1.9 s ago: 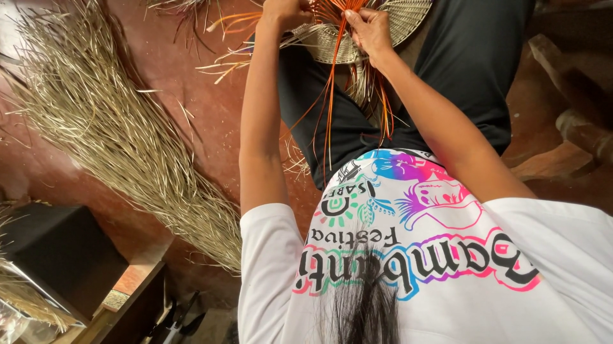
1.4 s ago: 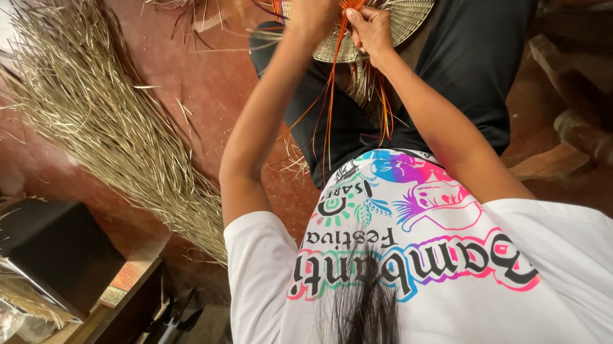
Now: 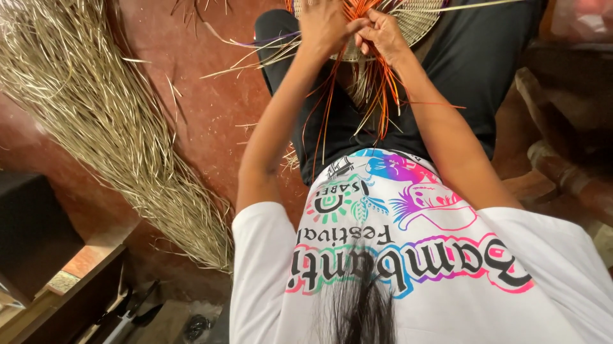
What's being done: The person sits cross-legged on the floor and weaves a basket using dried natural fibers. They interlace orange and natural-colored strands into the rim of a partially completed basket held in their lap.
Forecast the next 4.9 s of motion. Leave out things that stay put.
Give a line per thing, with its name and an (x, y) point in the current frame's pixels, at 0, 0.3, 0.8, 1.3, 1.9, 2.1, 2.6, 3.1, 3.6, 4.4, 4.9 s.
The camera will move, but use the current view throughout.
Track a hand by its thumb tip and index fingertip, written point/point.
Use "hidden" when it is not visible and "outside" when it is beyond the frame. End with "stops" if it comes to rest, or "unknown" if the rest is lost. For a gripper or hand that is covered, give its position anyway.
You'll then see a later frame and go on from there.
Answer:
round woven basket with orange and natural strands: (366, 17) (368, 14) (364, 19) outside outside outside outside outside outside outside outside
right hand: (356, 30)/(351, 19) (352, 28)/(349, 22) (356, 25)/(351, 25) (350, 13)/(351, 16) outside/(362, 6) outside/(363, 10) (372, 0)/(375, 18) (380, 2)/outside (370, 6)/(383, 24) (385, 13)/(403, 15) outside

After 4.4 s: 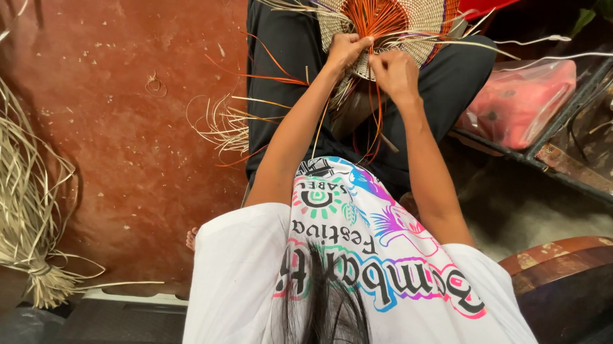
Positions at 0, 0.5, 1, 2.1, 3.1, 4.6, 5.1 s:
round woven basket with orange and natural strands: (381, 19) (383, 24) (388, 33) (391, 37) (390, 42) (383, 40) (380, 40)
left hand: (374, 37)/(357, 50) (374, 39)/(364, 52) (374, 40)/(356, 55) (377, 44)/(363, 61) (381, 50)/(358, 58) (370, 48)/(364, 57) (375, 55)/(362, 59)
right hand: (372, 56)/(385, 65) (384, 51)/(394, 45) (359, 126)/(362, 123) (356, 133)/(362, 134) (352, 83)/(357, 79) (376, 48)/(377, 54) (378, 52)/(377, 57)

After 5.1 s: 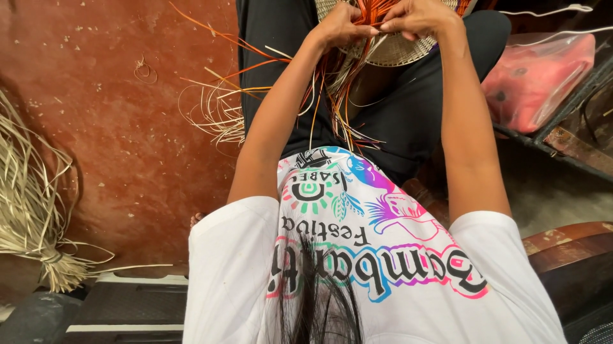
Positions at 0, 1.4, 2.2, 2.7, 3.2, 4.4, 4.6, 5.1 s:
round woven basket with orange and natural strands: (385, 13) outside outside (394, 4) (394, 8) (390, 18) (390, 21) (390, 24)
left hand: (379, 31)/(365, 36) (379, 17)/(361, 26) (385, 21)/(371, 35) (382, 29)/(368, 35) (386, 28)/(367, 36) (383, 32)/(367, 38) stops
right hand: (383, 28)/(382, 33) (388, 26)/(380, 36) (366, 39)/(371, 51) (372, 92)/(385, 87) (384, 32)/(385, 42) (384, 39)/(388, 41) (389, 37)/(388, 48) (379, 56)/(383, 74)

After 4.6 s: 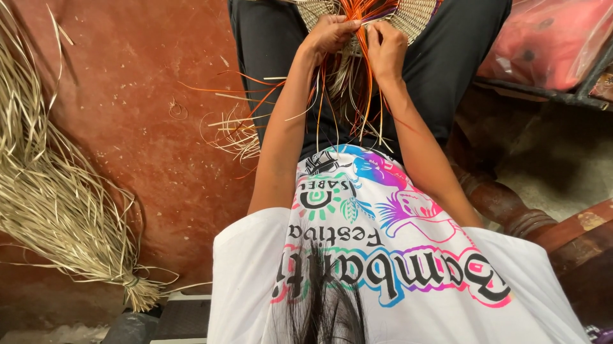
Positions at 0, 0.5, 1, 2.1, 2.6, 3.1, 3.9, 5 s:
round woven basket with orange and natural strands: (368, 10) (368, 12) (367, 16) (365, 15) (365, 15) (361, 17) outside outside
left hand: (362, 23)/(346, 33) (363, 25)/(351, 34) (359, 24)/(344, 33) (363, 25)/(343, 34) (355, 13)/(344, 37) (340, 29)/(338, 39) (340, 28)/(343, 40) outside
right hand: (371, 25)/(372, 36) (366, 47)/(372, 63) (365, 32)/(375, 49) (370, 33)/(373, 46) (359, 26)/(354, 40) (348, 39)/(351, 39) (346, 19)/(354, 43) (337, 17)/(337, 23)

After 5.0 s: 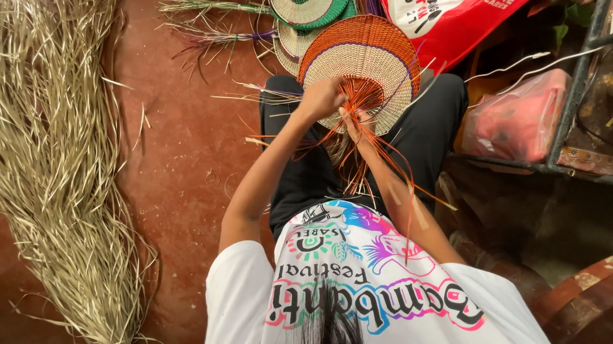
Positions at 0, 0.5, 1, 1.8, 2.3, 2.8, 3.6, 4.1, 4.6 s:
round woven basket with orange and natural strands: (359, 75) (351, 82) (355, 100) (354, 116) (358, 113) (356, 122) stops
left hand: (350, 94)/(344, 85) (419, 184)/(437, 167) (340, 97)/(324, 98) (271, 143)/(249, 146) unknown
right hand: (343, 111)/(343, 115) (355, 125)/(353, 126) (350, 103)/(351, 124) (351, 112)/(353, 129) (353, 112)/(351, 126) (354, 114)/(356, 134) (358, 117)/(356, 134) (358, 115)/(353, 132) (346, 119)/(355, 130)

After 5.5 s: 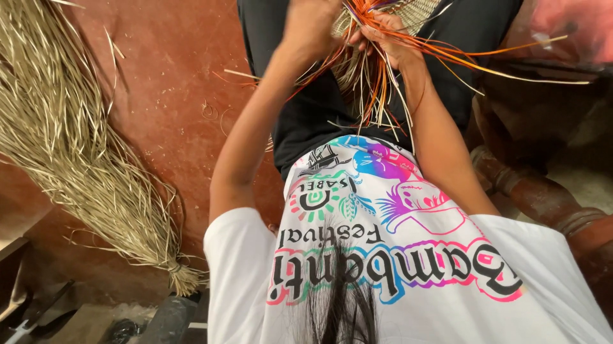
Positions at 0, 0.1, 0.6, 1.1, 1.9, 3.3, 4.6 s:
left hand: (338, 39)/(336, 10) (359, 44)/(371, 3) (307, 130)/(313, 122) (341, 9)/(329, 5) (354, 37)/(355, 34) (359, 34)/(355, 39) (355, 23)/(352, 32)
right hand: (358, 29)/(355, 28) (359, 29)/(357, 27) (360, 36)/(368, 20) (360, 33)/(367, 17) (362, 27)/(376, 35) (366, 37)/(361, 38) (369, 31)/(378, 44)

